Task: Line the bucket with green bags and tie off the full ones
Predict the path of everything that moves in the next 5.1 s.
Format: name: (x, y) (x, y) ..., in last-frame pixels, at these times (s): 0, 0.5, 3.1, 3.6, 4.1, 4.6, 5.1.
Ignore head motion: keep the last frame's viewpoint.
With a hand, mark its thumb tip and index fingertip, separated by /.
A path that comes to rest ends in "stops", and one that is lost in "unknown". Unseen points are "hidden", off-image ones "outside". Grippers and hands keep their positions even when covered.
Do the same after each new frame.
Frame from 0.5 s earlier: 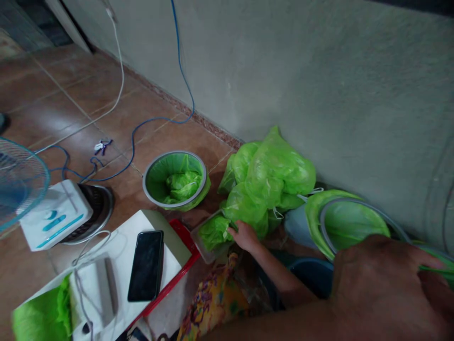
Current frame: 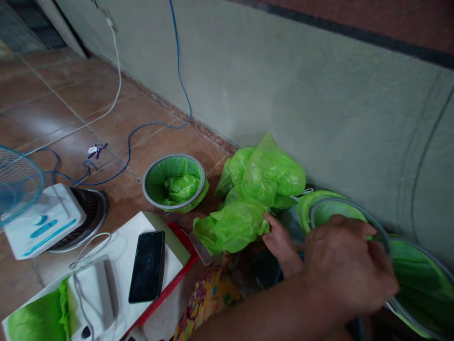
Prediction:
bundle of spare green bags: (233, 227) (402, 332) hidden (240, 252) hidden hidden hidden
green bin liner: hidden hidden (285, 283) (321, 297) hidden hidden hidden

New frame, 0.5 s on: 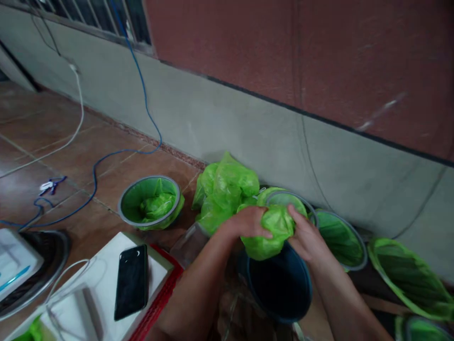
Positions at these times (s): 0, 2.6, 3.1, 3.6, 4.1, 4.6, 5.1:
bundle of spare green bags: (268, 232) hidden (213, 243) hidden hidden hidden hidden
green bin liner: hidden (262, 272) (277, 263) outside outside hidden hidden
right hand: (288, 207)/(276, 209) (273, 278)/(269, 267) (298, 269)/(290, 267) outside outside unknown

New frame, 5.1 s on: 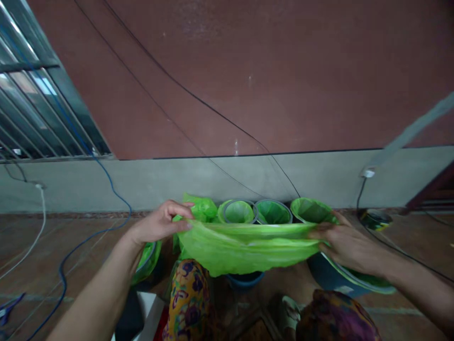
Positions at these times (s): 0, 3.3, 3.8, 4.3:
green bin liner: (248, 247) (229, 277) (232, 275) (255, 258)
left hand: (194, 228)/(188, 232) (216, 267)/(212, 263) (194, 274)/(194, 265) (205, 250)/(202, 238)
right hand: (317, 241)/(313, 242) (261, 272)/(258, 264) unknown

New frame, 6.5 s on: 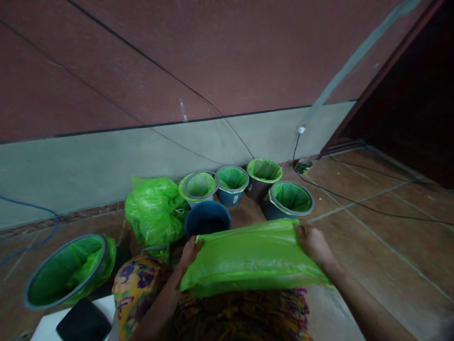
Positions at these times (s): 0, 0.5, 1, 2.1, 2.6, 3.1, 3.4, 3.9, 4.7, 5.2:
green bin liner: (252, 258) (261, 260) (265, 266) (252, 233) (201, 223) (209, 228) (213, 231) (214, 221) (205, 223) (209, 225)
right hand: (295, 226)/(294, 229) (301, 230)/(295, 235) (300, 259)/(294, 259) (309, 219)/(310, 226) (244, 216)/(242, 220) unknown

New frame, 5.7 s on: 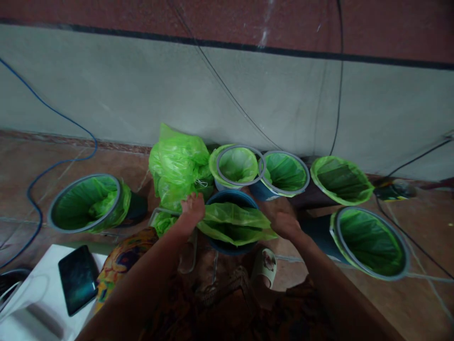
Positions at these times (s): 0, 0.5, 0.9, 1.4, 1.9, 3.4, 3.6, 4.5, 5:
green bin liner: (235, 224) (234, 229) (234, 230) (232, 228) (236, 232) (237, 229) (238, 231) (248, 229) (246, 235)
left hand: (199, 206)/(201, 200) (219, 217)/(225, 213) (228, 221)/(230, 209) (226, 204)/(224, 206) (227, 205)/(225, 207) (217, 191)/(216, 193) (227, 195)/(226, 195) (215, 191)/(215, 194) (227, 198)/(230, 198)

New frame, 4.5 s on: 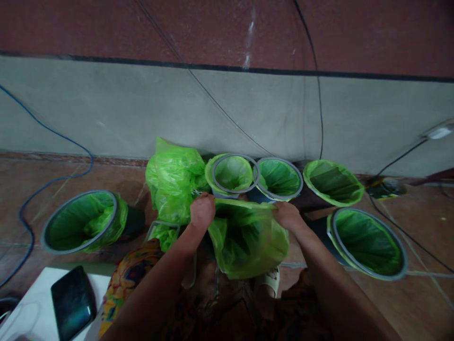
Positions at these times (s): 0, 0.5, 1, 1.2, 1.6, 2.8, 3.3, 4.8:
green bin liner: (246, 238) (245, 244) (244, 235) (241, 236) (242, 241) (237, 232) (239, 236) (234, 241)
left hand: (212, 201)/(212, 204) (223, 207)/(227, 207) (216, 207)/(222, 205) (218, 207)/(223, 207) (230, 211)/(233, 207) (209, 208)/(210, 210) (215, 208)/(216, 210) (213, 211)/(215, 211)
right hand: (271, 209)/(271, 213) (241, 210)/(236, 208) (266, 205)/(261, 200) (253, 210)/(250, 192) (241, 204)/(236, 204) (273, 214)/(272, 204) (255, 202)/(252, 206) (270, 219)/(270, 207)

